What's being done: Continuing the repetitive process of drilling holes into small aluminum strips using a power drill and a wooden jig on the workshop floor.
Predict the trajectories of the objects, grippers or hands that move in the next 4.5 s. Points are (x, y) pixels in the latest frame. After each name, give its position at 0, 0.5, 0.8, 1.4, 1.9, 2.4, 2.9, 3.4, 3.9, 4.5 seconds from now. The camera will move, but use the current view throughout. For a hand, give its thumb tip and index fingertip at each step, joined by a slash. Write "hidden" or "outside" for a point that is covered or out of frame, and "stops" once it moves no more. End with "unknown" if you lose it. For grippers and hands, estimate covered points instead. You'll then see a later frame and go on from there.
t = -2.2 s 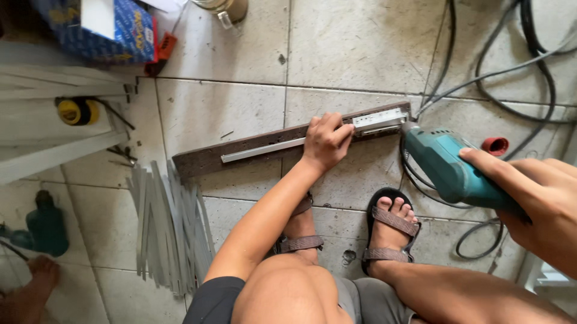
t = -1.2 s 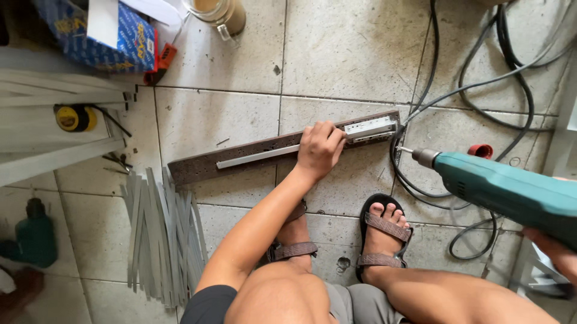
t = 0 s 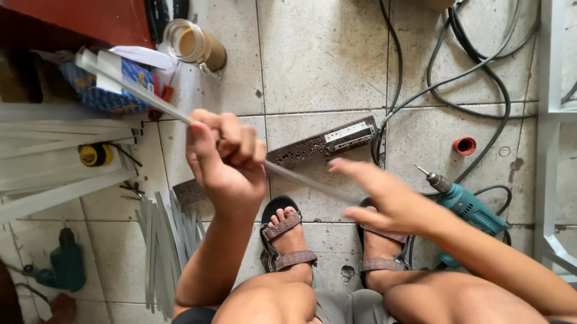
small stack of aluminum strips: (225, 140) (275, 134) (286, 101) (282, 106) stops
small stack of aluminum strips: hidden hidden hidden hidden (169, 233) (201, 214) (302, 200) (341, 197) (380, 199) (369, 210)
left hand: (197, 127)/(218, 143) (234, 140)/(246, 138) (230, 172)/(232, 169) (185, 238)/(183, 238) (172, 238)/(173, 240) (206, 209)/(202, 214) (305, 214)/(296, 216) (345, 233)/(346, 208) (164, 228)/(157, 227) (143, 216)/(145, 215)
right hand: (350, 208)/(339, 169) (349, 129)/(358, 124) (339, 79)/(346, 73) (345, 168)/(342, 175) (345, 241)/(339, 242) (337, 221)/(332, 220) (311, 195)/(307, 193) (328, 203)/(313, 202) (410, 214)/(415, 202) (418, 214)/(434, 206)

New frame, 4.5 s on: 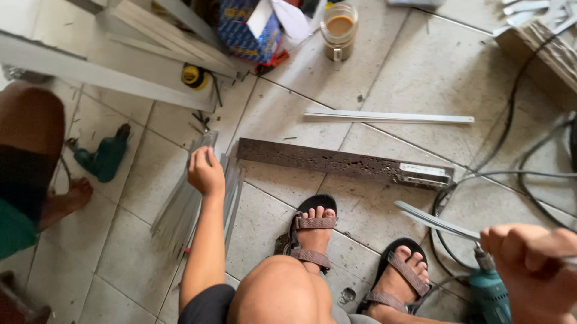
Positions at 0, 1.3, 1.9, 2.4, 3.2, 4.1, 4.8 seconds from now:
small stack of aluminum strips: (473, 237) (456, 189) (464, 195) (451, 205) (377, 216) (321, 185) (457, 179)
left hand: (210, 148)/(212, 148) (438, 197)/(466, 174) (444, 199)/(475, 189) (438, 210)/(455, 207) (444, 214)/(452, 213) (442, 205)/(445, 196) (322, 138)/(325, 119)
right hand: (545, 258)/(547, 262) (445, 196)/(458, 181) (484, 189)/(496, 169) (466, 206)/(467, 198) (455, 210)/(450, 216) (443, 199)/(433, 206) outside

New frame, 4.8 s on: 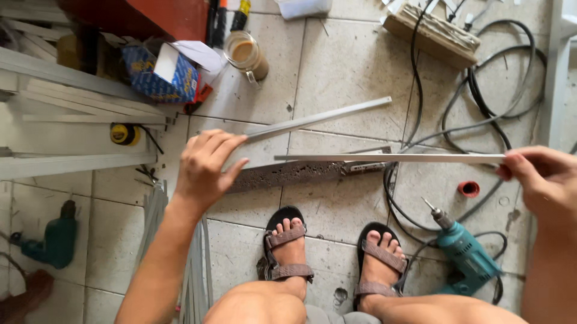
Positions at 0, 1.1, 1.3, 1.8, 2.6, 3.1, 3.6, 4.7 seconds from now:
teal corded power drill: (464, 254) (464, 254) (464, 254) (464, 254) (464, 254) (464, 254) (464, 254) (466, 207)
small stack of aluminum strips: (392, 157) (304, 174) stops
left hand: (252, 160)/(249, 142) (324, 176)/(321, 173) (324, 174)/(321, 173) (326, 173)/(324, 172) (329, 172)/(327, 168) (343, 168)/(339, 170) stops
right hand: (506, 152)/(502, 158) (384, 162)/(381, 165) (396, 155)/(393, 156) (397, 153)/(395, 148) (378, 155)/(378, 161) (380, 155)/(380, 161) (483, 252)/(517, 249) (491, 252)/(491, 198)

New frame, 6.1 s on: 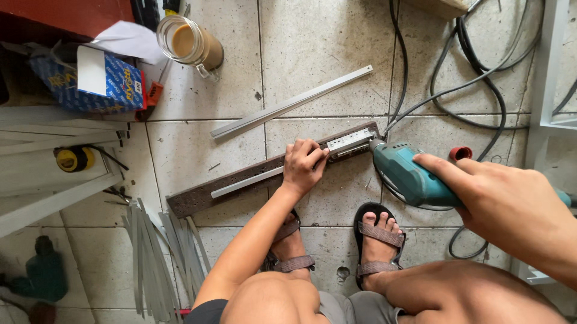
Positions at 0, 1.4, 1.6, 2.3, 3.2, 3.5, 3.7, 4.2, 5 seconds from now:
teal corded power drill: (424, 178) (415, 176) (412, 175) (408, 175) (405, 179) (399, 194) (400, 203) (506, 213) (475, 223)
small stack of aluminum strips: (290, 167) (289, 169) (289, 168) (287, 169) (288, 168) (289, 169) (289, 169) (290, 167) (304, 181)
left hand: (329, 153)/(320, 157) (328, 153)/(322, 156) (327, 152)/(322, 156) (327, 153)/(321, 156) (327, 153)/(321, 157) (327, 153)/(321, 158) (327, 153)/(321, 158) (327, 155)/(325, 150) (330, 171)/(328, 172)
right hand: (463, 203)/(423, 160) (468, 202)/(422, 160) (466, 203)/(421, 160) (465, 199)/(422, 160) (457, 205)/(418, 157) (453, 209)/(417, 168) (459, 216)/(422, 173) (509, 235)/(526, 219) (468, 235)/(477, 233)

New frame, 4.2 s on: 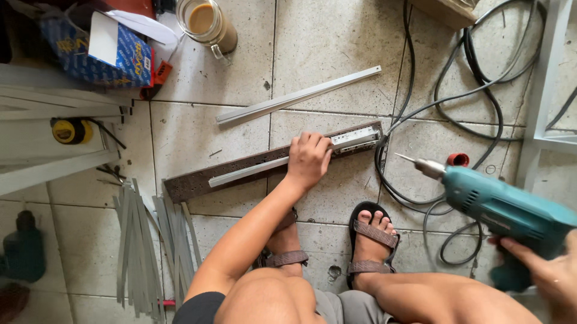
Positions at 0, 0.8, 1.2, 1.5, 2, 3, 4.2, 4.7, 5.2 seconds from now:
teal corded power drill: (505, 212) (465, 225) (491, 236) stops
small stack of aluminum strips: (292, 160) (308, 172) (321, 200) (343, 206) (339, 169) (289, 211) (345, 214) (347, 214) (271, 214)
left hand: (330, 152)/(328, 147) (335, 163)/(332, 164) (329, 201)/(332, 199) (343, 204)/(341, 205) (328, 178)/(337, 173) (330, 247)/(325, 232) (357, 208)/(364, 216) (356, 211)/(356, 222) (351, 195)/(349, 193)
right hand: (502, 240)/(518, 225) (460, 243)/(468, 242) (437, 222)/(451, 201) (403, 205)/(410, 199) (390, 174)/(403, 145) (354, 196)/(347, 201) (368, 201)/(369, 202) (364, 207)/(363, 210) (361, 192)/(353, 192)

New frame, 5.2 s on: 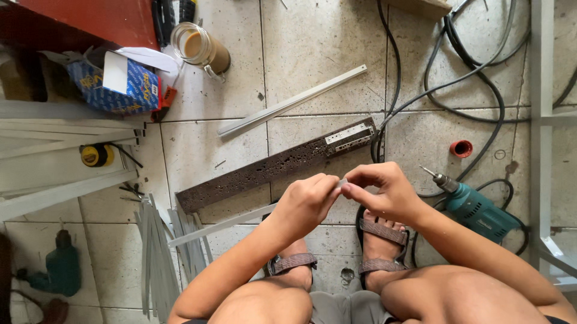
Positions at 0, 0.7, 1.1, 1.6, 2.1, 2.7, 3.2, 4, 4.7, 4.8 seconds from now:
teal corded power drill: (478, 213) (478, 213) (478, 213) (478, 213) (478, 213) (478, 213) (478, 213) (480, 213) (505, 196) (492, 188)
small stack of aluminum strips: (263, 212) (290, 164) (289, 163) (290, 163) (290, 166) (287, 163) (288, 164) (290, 161) (288, 164) (287, 165)
left hand: (338, 188)/(338, 186) (281, 172)/(281, 167) (279, 170)/(279, 165) (281, 168)/(280, 163) (283, 168)/(281, 163) (322, 152)/(321, 145) (324, 150)/(323, 148) stops
right hand: (347, 184)/(341, 185) (372, 133)/(369, 131) (368, 134)/(371, 128) (368, 134)/(367, 128) (364, 127)/(362, 130) (364, 123)/(364, 129) (366, 128)/(365, 131) (476, 234)/(497, 236) (508, 231)/(532, 219) (507, 227)/(539, 196)

